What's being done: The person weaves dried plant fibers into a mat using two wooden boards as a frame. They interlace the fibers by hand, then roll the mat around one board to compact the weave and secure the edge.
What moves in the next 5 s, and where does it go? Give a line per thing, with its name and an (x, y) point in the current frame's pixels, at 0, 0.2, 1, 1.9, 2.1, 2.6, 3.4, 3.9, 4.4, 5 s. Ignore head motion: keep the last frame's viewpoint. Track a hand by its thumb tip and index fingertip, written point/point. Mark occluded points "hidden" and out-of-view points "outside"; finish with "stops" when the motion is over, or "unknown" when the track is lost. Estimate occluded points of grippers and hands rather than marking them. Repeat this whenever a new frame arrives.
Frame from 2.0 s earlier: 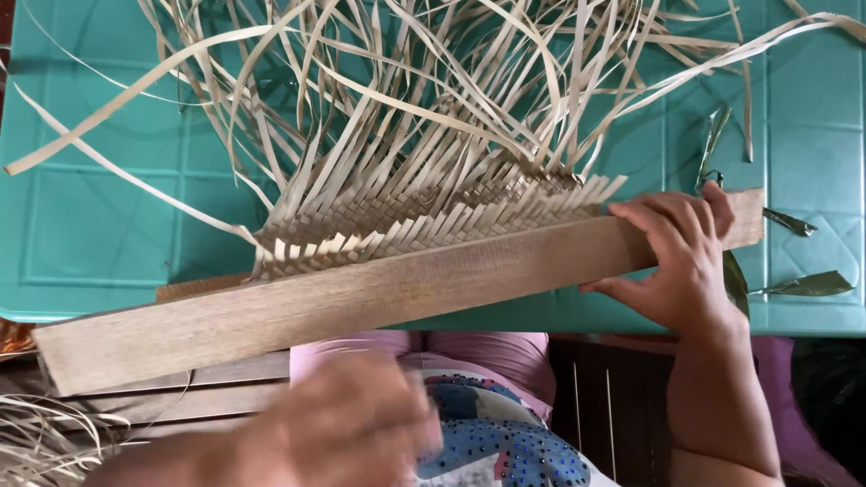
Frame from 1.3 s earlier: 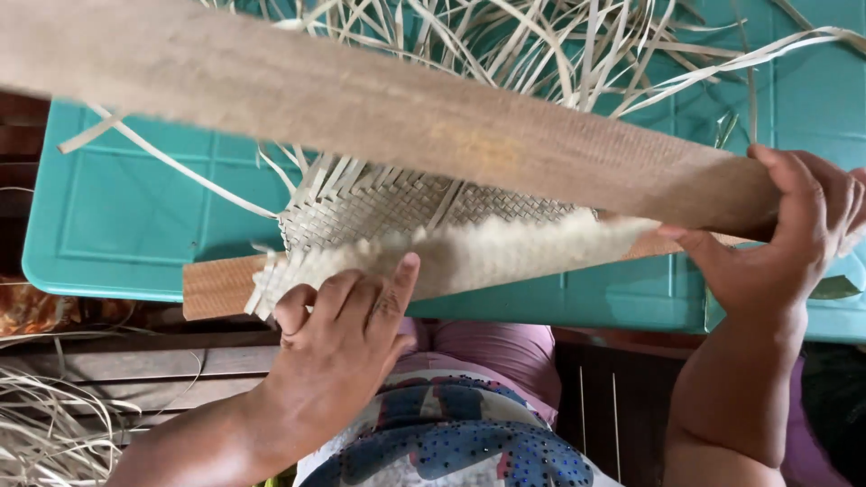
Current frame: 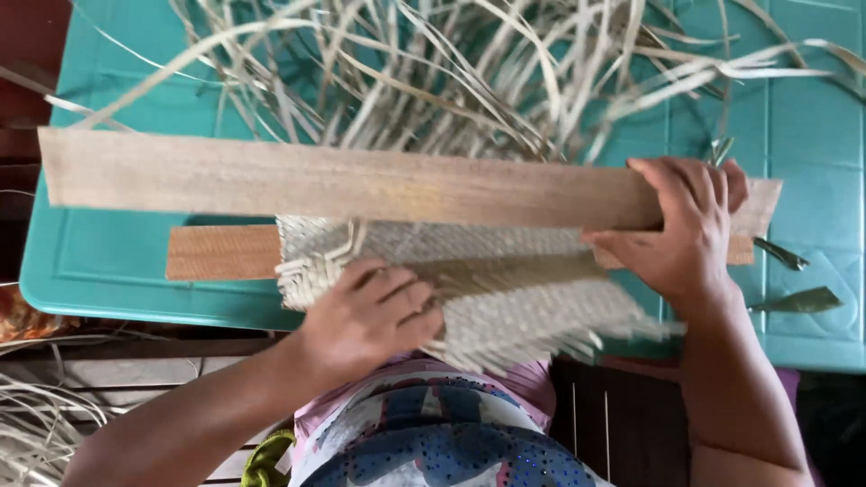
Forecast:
long pale wooden board: (413, 189) (400, 258) (415, 284) (438, 277) (431, 283) stops
woven fiber mat with loose strands: (453, 277) (456, 288) (443, 291) (460, 306) (459, 304) (452, 307) stops
left hand: (442, 307)/(434, 310) (414, 364)/(450, 348) (382, 454)/(387, 401) (479, 244)/(483, 228) (480, 240)/(484, 229) (483, 234)/(477, 231) (471, 233)/(468, 249) (467, 231)/(460, 250) (468, 225)/(471, 237) (467, 239)/(467, 244)
right hand: (581, 240)/(637, 165) (571, 283)/(608, 195) (565, 299)/(586, 217) (571, 251)/(570, 215) (529, 234)/(513, 213) (490, 233)/(499, 230) (474, 232)/(503, 237) (479, 239)/(500, 235) (485, 216)/(494, 209) (491, 226)/(477, 218)

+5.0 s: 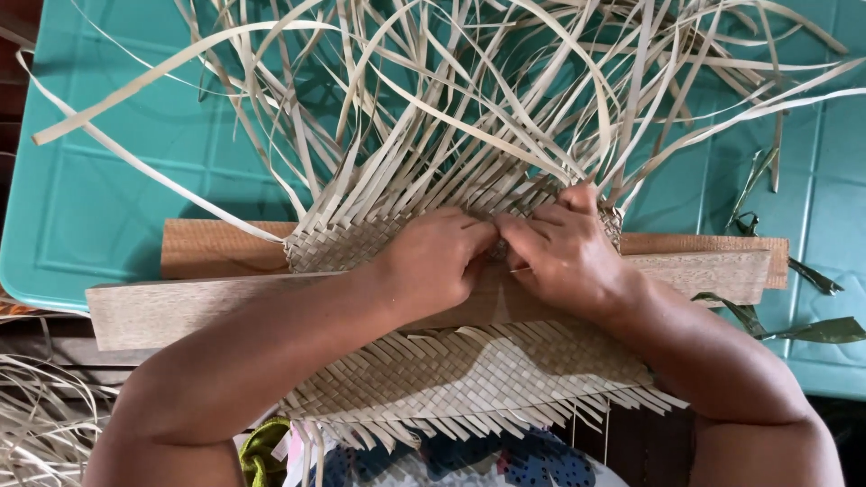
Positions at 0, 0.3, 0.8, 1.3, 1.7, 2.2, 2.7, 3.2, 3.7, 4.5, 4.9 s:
long pale wooden board: (447, 303) (447, 303) (447, 303) (447, 303) (447, 303) (445, 304) (443, 291) (435, 291) (454, 275) (439, 276) (434, 274)
single long dried fiber strip: hidden hidden (538, 271) (539, 273) (613, 371) (754, 120) (808, 147) (812, 163) stops
left hand: (486, 250)/(484, 254) (497, 261)/(494, 251) (522, 328)/(571, 263) (458, 261)/(474, 238) (511, 368)/(520, 377) (467, 342)/(488, 317) (458, 328)/(487, 306) (418, 330)/(460, 282) (417, 322)/(427, 250) (227, 351)/(278, 316) (274, 328)/(242, 317)
right hand: (514, 239)/(499, 229) (523, 218)/(497, 208) (539, 437)/(493, 391) (630, 268)/(643, 213) (516, 342)/(510, 316) (854, 205)/(839, 189) (799, 234)/(810, 213) (800, 229)/(809, 214) (582, 309)/(584, 242) (637, 352)/(607, 315) (615, 337)/(615, 308)

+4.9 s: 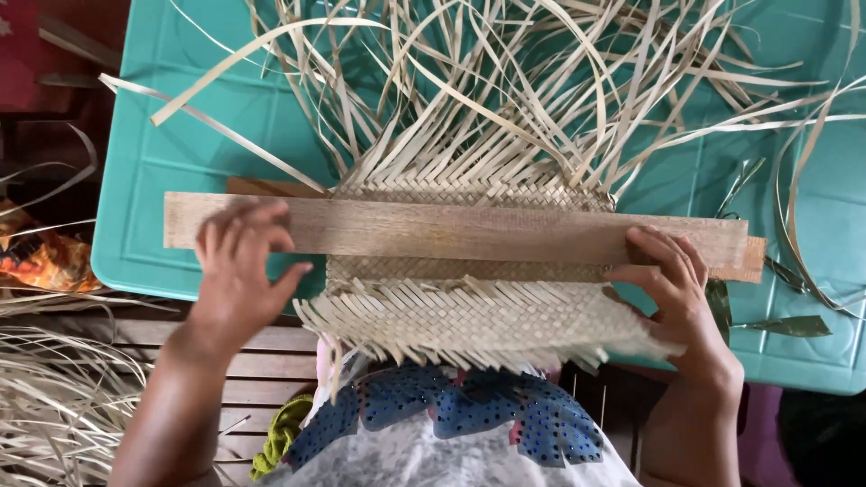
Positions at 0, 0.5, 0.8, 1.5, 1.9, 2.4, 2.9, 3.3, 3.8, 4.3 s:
woven fiber mat with loose strands: (467, 273) (471, 274) (468, 277) (468, 281) (470, 278) (469, 276) (469, 276) (471, 271) (478, 230) (481, 235)
left hand: (310, 267)/(286, 252) (304, 255)/(304, 184) (325, 259)/(316, 179) (332, 186)/(318, 199) (337, 183)/(299, 202) (326, 264)/(319, 190) (314, 263)/(319, 188) (297, 307)/(329, 224) (350, 256)/(292, 200) (458, 297)/(463, 241)
right hand: (608, 303)/(611, 276) (633, 276)/(648, 225) (619, 278)/(622, 224) (624, 281)/(616, 221) (623, 276)/(615, 215) (624, 274)/(632, 207) (627, 299)/(634, 229) (617, 283)/(608, 270) (611, 251)/(636, 275) (602, 278)/(629, 264)

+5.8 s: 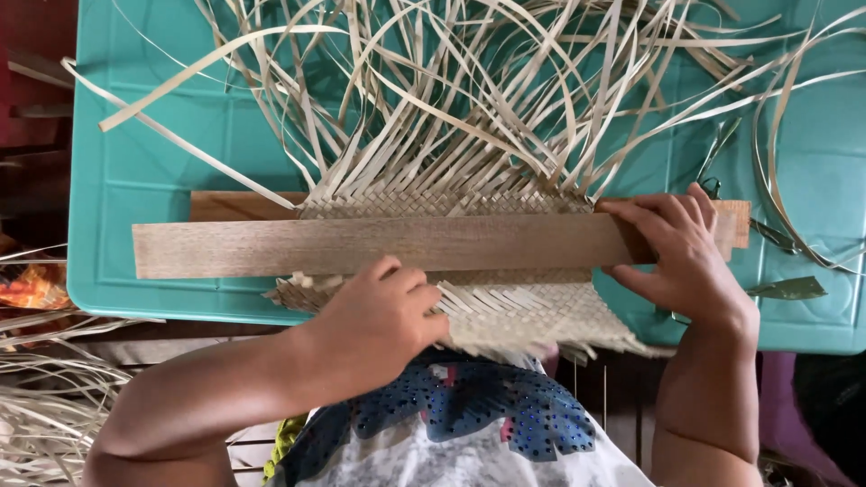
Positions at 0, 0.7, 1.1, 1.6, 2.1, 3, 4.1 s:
long pale wooden board: (436, 242) (430, 240) (427, 242) (424, 241) (397, 236) (432, 222) (440, 217)
woven fiber mat with loose strands: (453, 273) (461, 226) (451, 225) (442, 228) (436, 217) (454, 211) (462, 208)
left hand: (422, 317)/(430, 327) (424, 218)/(396, 220) (422, 219)/(421, 175) (419, 277)/(427, 209) (428, 215)/(427, 208) (379, 210)/(388, 182) (402, 244)/(408, 181)
right hand: (609, 269)/(603, 207) (591, 277)/(603, 245) (489, 270)/(476, 208) (487, 257)/(475, 211) (495, 231)/(480, 203) (512, 235)/(495, 192) (526, 265)/(522, 187)

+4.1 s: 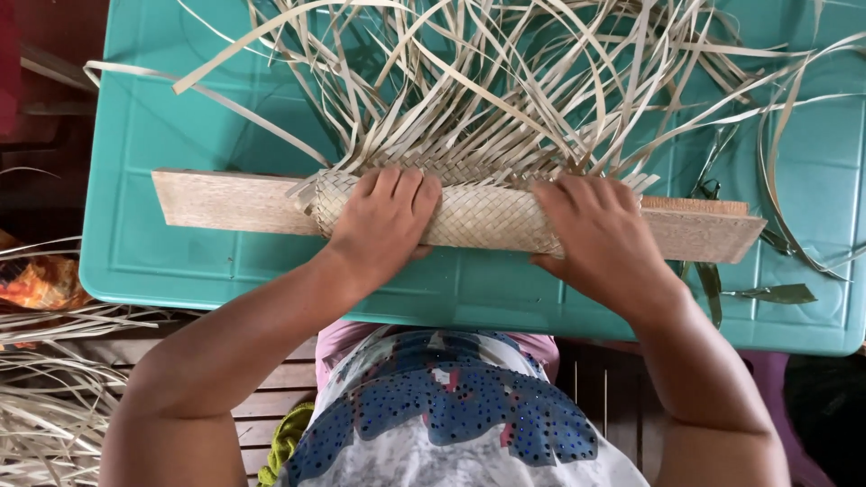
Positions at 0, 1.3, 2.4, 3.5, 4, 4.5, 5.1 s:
long pale wooden board: (457, 218) (460, 214) (444, 206) (445, 197) (446, 210) (447, 203) (463, 199)
left hand: (417, 245)/(429, 180) (430, 245)/(444, 181) (444, 242)/(442, 182) (451, 241)/(443, 165) (438, 242)/(449, 172) (427, 237)/(445, 172) (450, 242)/(453, 164)
right hand: (539, 267)/(538, 190) (546, 253)/(544, 189) (543, 248)/(535, 181) (509, 244)/(534, 169) (514, 252)/(530, 176) (533, 239)/(536, 171) (523, 244)/(534, 172)

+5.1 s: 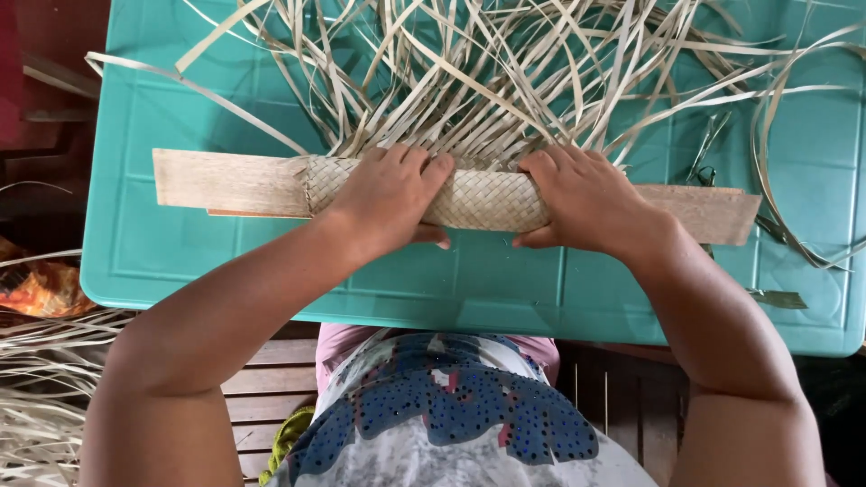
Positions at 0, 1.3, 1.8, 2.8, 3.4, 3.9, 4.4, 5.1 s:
long pale wooden board: (453, 198) (444, 211) (441, 215) (450, 215) (449, 227) (449, 218) stops
left hand: (442, 240)/(443, 163) (415, 191)/(463, 162) (422, 253)/(426, 177) (411, 244)/(412, 195) (404, 263)/(397, 205) (425, 245)/(398, 201) (432, 228)/(404, 183) (453, 222)/(438, 193)
right hand: (514, 241)/(523, 169) (514, 246)/(530, 182) (504, 246)/(529, 184) (510, 248)/(537, 195) (515, 258)/(542, 207) (509, 233)/(542, 188) (499, 220)/(528, 170) (460, 237)/(488, 189)

